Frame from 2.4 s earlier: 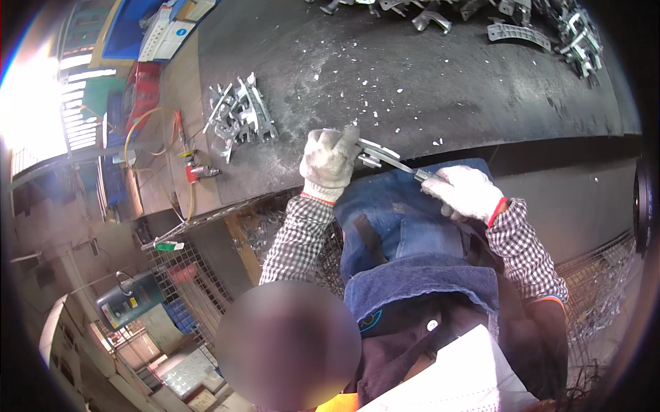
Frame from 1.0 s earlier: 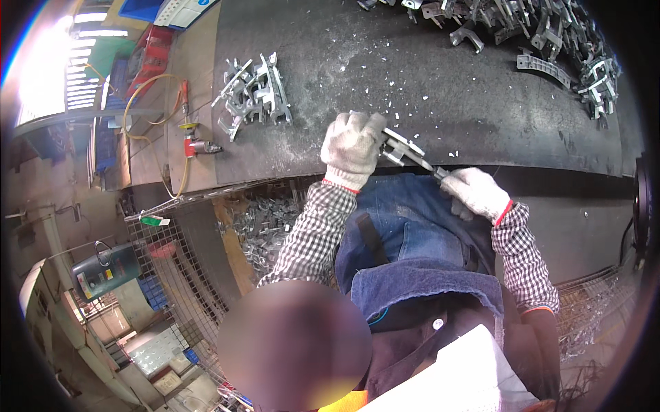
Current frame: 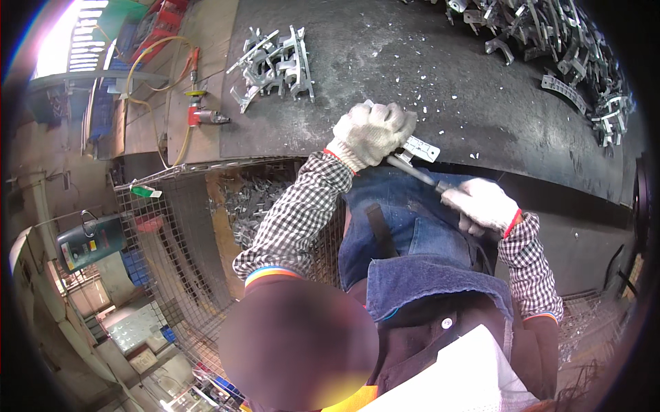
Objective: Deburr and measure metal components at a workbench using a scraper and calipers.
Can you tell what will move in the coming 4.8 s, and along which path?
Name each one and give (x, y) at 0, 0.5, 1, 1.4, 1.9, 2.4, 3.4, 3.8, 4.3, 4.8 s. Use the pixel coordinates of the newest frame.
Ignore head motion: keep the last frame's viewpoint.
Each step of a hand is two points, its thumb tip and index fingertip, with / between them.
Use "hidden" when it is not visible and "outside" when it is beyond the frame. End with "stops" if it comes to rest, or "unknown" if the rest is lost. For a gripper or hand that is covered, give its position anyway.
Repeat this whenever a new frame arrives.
metal hand file: (431, 182) (441, 171) (460, 174) (445, 178) (463, 154) (434, 169) (441, 174) (445, 171) stops
curved metal bracket: (406, 142) (410, 136) (399, 97) (396, 119) (390, 123) (390, 121) (392, 122) (391, 123) (403, 126) (402, 127)
left hand: (395, 132)/(408, 117) (400, 128)/(407, 115) (394, 94)/(393, 81) (389, 101)/(380, 91) (383, 103)/(376, 94) (384, 103)/(377, 94) (389, 104)/(379, 94) (389, 103)/(379, 93) (394, 106)/(386, 97) (397, 110)/(389, 99)
right hand: (449, 193)/(454, 202) (451, 183)/(456, 197) (471, 192)/(467, 205) (456, 199)/(455, 212) (471, 167)/(465, 188) (444, 181)/(446, 195) (454, 185)/(453, 200) (456, 182)/(459, 202) (460, 192)/(461, 207) (460, 186)/(459, 204)

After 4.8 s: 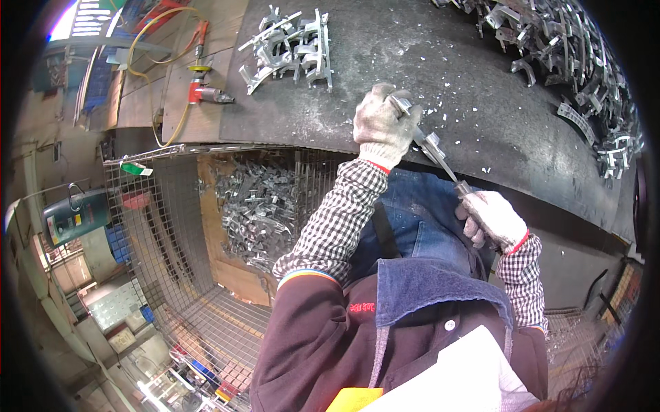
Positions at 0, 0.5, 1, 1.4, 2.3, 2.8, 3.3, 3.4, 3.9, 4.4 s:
metal hand file: (456, 180) (449, 184) (470, 167) (454, 179) (444, 181) (447, 180) (445, 184) (450, 177) (469, 173) (468, 175)
curved metal bracket: (417, 130) (419, 126) (431, 129) (431, 136) (414, 148) (415, 147) (415, 145) (418, 143) (446, 142) (453, 148)
left hand: (414, 112)/(407, 99) (416, 110)/(408, 100) (415, 97)/(400, 85) (434, 101)/(432, 82) (407, 116)/(418, 104) (410, 111)/(415, 98) (414, 105)/(413, 96) (419, 103)/(414, 96) (438, 108)/(432, 106) (452, 109)/(444, 109)
right hand: (466, 196)/(463, 213) (460, 199)/(457, 215) (469, 191)/(494, 184) (462, 198)/(460, 212) (446, 200)/(466, 200) (445, 203)/(468, 200) (444, 206)/(467, 205) (447, 200)/(469, 201) (467, 192)/(486, 195) (470, 193)/(485, 197)

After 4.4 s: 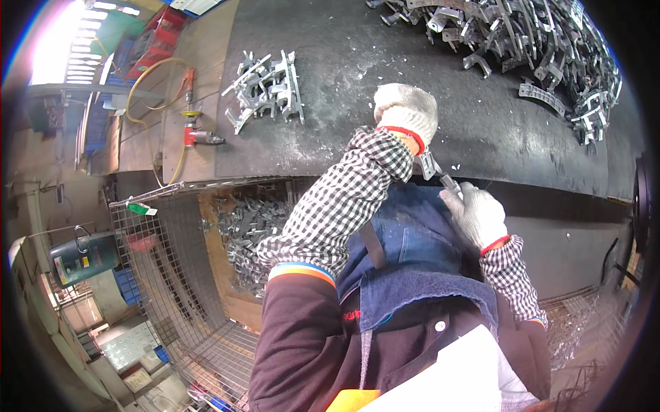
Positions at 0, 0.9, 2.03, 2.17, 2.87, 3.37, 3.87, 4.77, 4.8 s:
metal hand file: (443, 177) (471, 170) (442, 186) (431, 206) (423, 217) (457, 175) (438, 185) (435, 190) (434, 189)
curved metal bracket: (424, 154) (383, 131) (392, 169) (390, 171) (401, 160) (398, 143) (416, 184) stops
left hand: (415, 119)/(409, 120) (392, 140)/(374, 115) (378, 161)/(395, 164) (376, 157)/(396, 164) (386, 143)/(405, 142) (402, 161)/(398, 154) (418, 186)/(410, 187) stops
right hand: (447, 192)/(465, 194) (475, 186)/(469, 199) (451, 212)/(464, 197) (446, 226)/(455, 212) (439, 237)/(440, 240) (463, 197)/(463, 205) (444, 209)/(452, 203) (444, 207)/(444, 226) (444, 205)/(442, 225)

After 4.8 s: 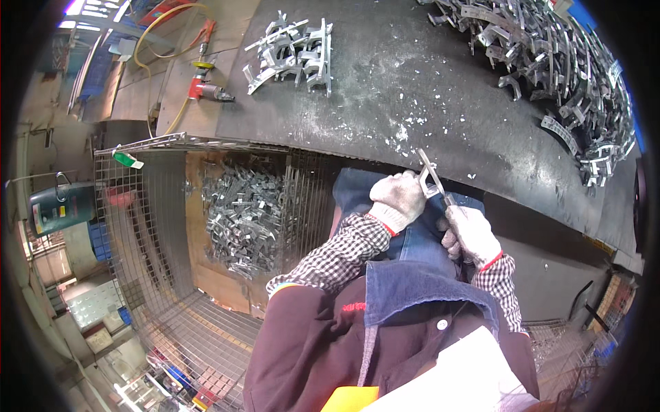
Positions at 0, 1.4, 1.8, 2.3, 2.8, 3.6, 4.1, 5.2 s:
metal hand file: (443, 193) (460, 187) (450, 194) (446, 183) (454, 188) (440, 198) (459, 187) (450, 183)
curved metal bracket: (426, 182) (424, 177) (425, 176) (394, 167) (412, 169) (418, 175) (383, 129) (405, 145)
left hand: (423, 187)/(413, 185) (430, 188)/(413, 184) (426, 188)/(413, 185) (402, 180)/(404, 174) (417, 179)/(412, 174) (419, 181)/(414, 169) (382, 161)/(394, 129) (403, 148)/(409, 137)
right hand: (451, 210)/(444, 229) (456, 213)/(470, 212) (457, 213)/(458, 221) (450, 204)/(458, 211) (453, 210)/(464, 215) (443, 215)/(458, 215) (463, 211)/(465, 214) (462, 204)/(460, 214)

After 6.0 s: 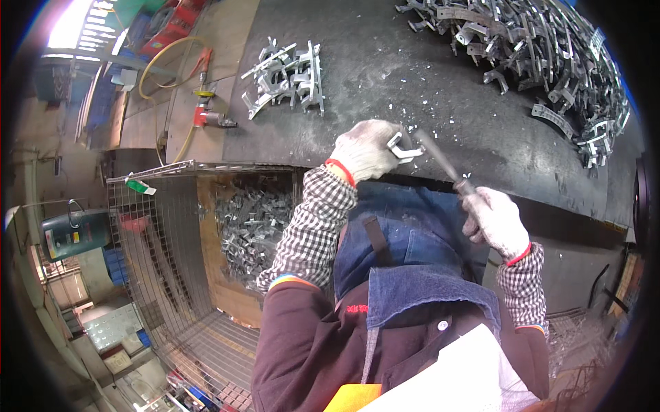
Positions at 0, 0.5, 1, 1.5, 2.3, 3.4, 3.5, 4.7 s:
metal hand file: (458, 180) (452, 191) (454, 186) (445, 186) (437, 184) (454, 184) (441, 192) (450, 195)
curved metal bracket: (400, 148) (398, 154) (400, 149) (384, 154) (405, 156) (415, 138) (416, 141) (377, 166)
left hand: (404, 159)/(403, 149) (395, 158)/(403, 151) (401, 165)/(402, 155) (389, 156)/(389, 145) (392, 155)/(391, 149) (402, 145)/(396, 145) (400, 149)/(394, 148) (399, 158)/(395, 137)
right hand: (468, 201)/(468, 213) (463, 212)/(464, 215) (467, 201)/(466, 207) (452, 204)/(460, 206) (442, 204)/(453, 203) (453, 203)/(467, 194) (449, 207)/(456, 215) (453, 225)/(449, 223)

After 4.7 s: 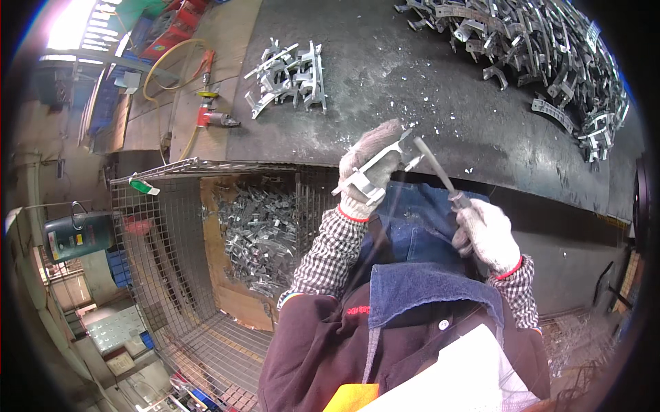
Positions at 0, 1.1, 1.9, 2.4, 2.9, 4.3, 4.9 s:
metal hand file: (452, 191) (438, 216) (445, 202) (488, 177) (448, 195) (449, 190) (447, 189)
curved metal bracket: (377, 163) (406, 172) hidden hidden hidden hidden hidden
curved metal bracket: (316, 76) (316, 76) (310, 71) (401, 90) (406, 137) (406, 140) (409, 142)
left hand: (400, 154)/(394, 134) (412, 160)/(426, 147) (315, 71)/(301, 70) (406, 100)/(390, 77) (402, 120)/(398, 107) (401, 123)/(398, 112) (403, 127)/(399, 113)
right hand: (455, 221)/(451, 219) (454, 234)/(450, 238) (456, 218)/(457, 228) (488, 188)/(483, 206) (455, 217)/(457, 228) (461, 202)/(458, 218) (455, 202)/(453, 222)

